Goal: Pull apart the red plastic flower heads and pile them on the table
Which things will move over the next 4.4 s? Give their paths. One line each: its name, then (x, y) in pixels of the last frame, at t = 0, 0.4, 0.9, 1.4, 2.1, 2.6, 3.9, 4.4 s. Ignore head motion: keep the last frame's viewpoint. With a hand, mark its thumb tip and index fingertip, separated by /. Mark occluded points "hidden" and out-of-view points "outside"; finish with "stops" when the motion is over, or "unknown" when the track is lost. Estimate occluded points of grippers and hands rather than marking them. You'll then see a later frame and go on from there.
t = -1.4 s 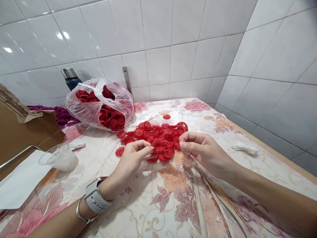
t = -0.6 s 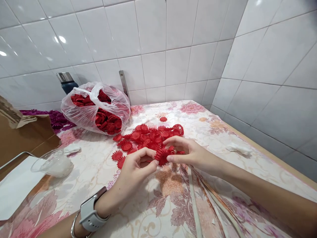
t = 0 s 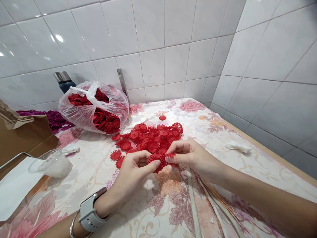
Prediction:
red plastic flower head stack: (158, 161) (147, 156) (160, 163) (159, 156) (157, 155) (164, 158) (164, 162) (164, 164)
red plastic flower head: (170, 157) (178, 140) (174, 154) hidden hidden hidden hidden hidden
left hand: (162, 161)/(158, 169) (154, 152)/(150, 156) (164, 165)/(163, 168) (159, 155)/(161, 159) (154, 153)/(156, 154) (157, 158)/(156, 142) (165, 168)/(166, 165) (165, 167)/(166, 166)
right hand: (164, 159)/(169, 160) (173, 141)/(174, 140) (167, 150)/(171, 156) (174, 146)/(173, 148) (174, 135)/(178, 147) (165, 155)/(168, 162) (164, 170)/(168, 165) (164, 166)/(169, 168)

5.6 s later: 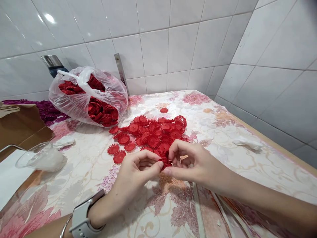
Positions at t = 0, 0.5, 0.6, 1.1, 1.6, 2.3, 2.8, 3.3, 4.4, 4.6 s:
red plastic flower head: hidden hidden hidden hidden hidden hidden hidden (180, 159) (188, 152) (186, 149)
left hand: (165, 165)/(163, 167) (162, 158)/(160, 159) (164, 161)/(162, 161) (165, 168)/(166, 173) (159, 164)/(159, 168) (160, 165)/(163, 168) (161, 169)/(164, 172) (163, 164)/(162, 176) (165, 163)/(163, 179) (162, 161)/(162, 176)
right hand: (164, 171)/(172, 164) (172, 155)/(176, 159) (173, 157)/(181, 158) (166, 165)/(166, 167) (175, 150)/(180, 147) (170, 162)/(175, 168) (172, 163)/(177, 170) (175, 159)/(188, 168) (185, 152)/(198, 155) (187, 141)/(202, 149)

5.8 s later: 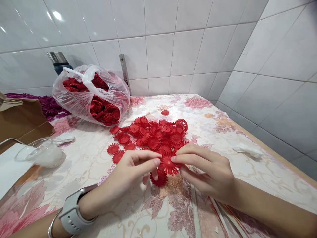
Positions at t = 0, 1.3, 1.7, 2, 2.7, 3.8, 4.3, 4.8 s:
red plastic flower head stack: (169, 164) (168, 166) (169, 167) (169, 167) (164, 166) (164, 160) (162, 162) (160, 152)
left hand: (161, 157)/(165, 162) (165, 168)/(169, 162) (165, 170)/(171, 165) (165, 171)/(171, 165) (161, 162)/(156, 161) (156, 159)/(152, 157) (156, 164)/(156, 164) (155, 155)/(159, 150)
right hand: (181, 160)/(174, 162) (168, 166)/(172, 161) (172, 169)/(174, 163) (173, 170)/(173, 163) (173, 171)/(174, 170) (174, 159)/(181, 167) (161, 164)/(169, 174) (161, 159)/(162, 161)

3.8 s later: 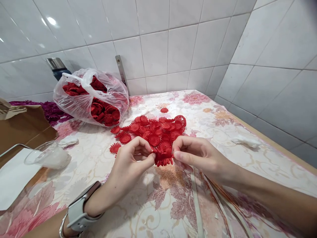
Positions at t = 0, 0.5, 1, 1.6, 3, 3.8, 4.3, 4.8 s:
red plastic flower head stack: (163, 155) (162, 157) (159, 148) (163, 142) (163, 146) (158, 142) (162, 146) (161, 150)
left hand: (156, 154)/(152, 152) (156, 160)/(156, 159) (156, 151)/(159, 145) (160, 144)/(162, 135) (166, 145)/(171, 160) (164, 142)/(166, 153) (167, 147)/(166, 160) (159, 155)/(156, 164)
right hand: (172, 153)/(179, 159) (162, 159)/(170, 167) (161, 154)/(162, 156) (162, 147)/(168, 153) (179, 137)/(171, 145) (180, 132)/(170, 132) (169, 139)/(169, 143) (162, 157)/(164, 160)

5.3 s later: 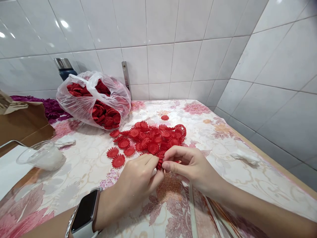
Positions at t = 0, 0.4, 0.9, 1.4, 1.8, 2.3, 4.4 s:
red plastic flower head stack: (160, 161) (161, 162) (161, 163) (161, 162) (160, 163) (161, 163) (152, 146)
left hand: (158, 165)/(157, 177) (156, 164)/(157, 175) (157, 166)/(157, 176) (157, 166)/(157, 176) (157, 165)/(157, 176) (158, 164)/(157, 174) (147, 151)/(156, 138)
right hand: (161, 166)/(165, 166) (162, 164)/(164, 165) (161, 165)/(165, 166) (162, 164)/(166, 167) (162, 164)/(164, 166) (162, 165)/(164, 166) (147, 180)/(146, 190)

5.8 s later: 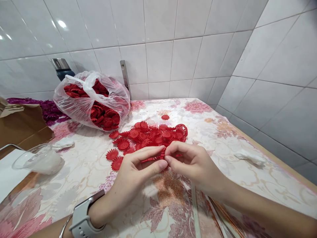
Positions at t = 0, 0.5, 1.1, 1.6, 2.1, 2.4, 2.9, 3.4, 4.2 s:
red plastic flower head stack: (163, 155) (164, 163) (163, 157) (154, 147) (152, 145) (159, 149) (162, 155) (163, 156) (165, 157)
left hand: (165, 163)/(170, 152) (161, 170)/(163, 146) (159, 161)/(158, 145) (151, 152)/(148, 138) (151, 146)/(146, 135) (156, 154)/(155, 142) (163, 157)/(164, 146) (164, 158)/(167, 148) (164, 160)/(167, 149)
right hand: (164, 160)/(168, 165) (165, 163)/(167, 166) (167, 153)/(173, 157) (177, 133)/(179, 135) (176, 140)/(180, 140) (175, 143)/(172, 147) (163, 155)/(163, 158) (163, 155)/(165, 159) (164, 157)/(167, 160)

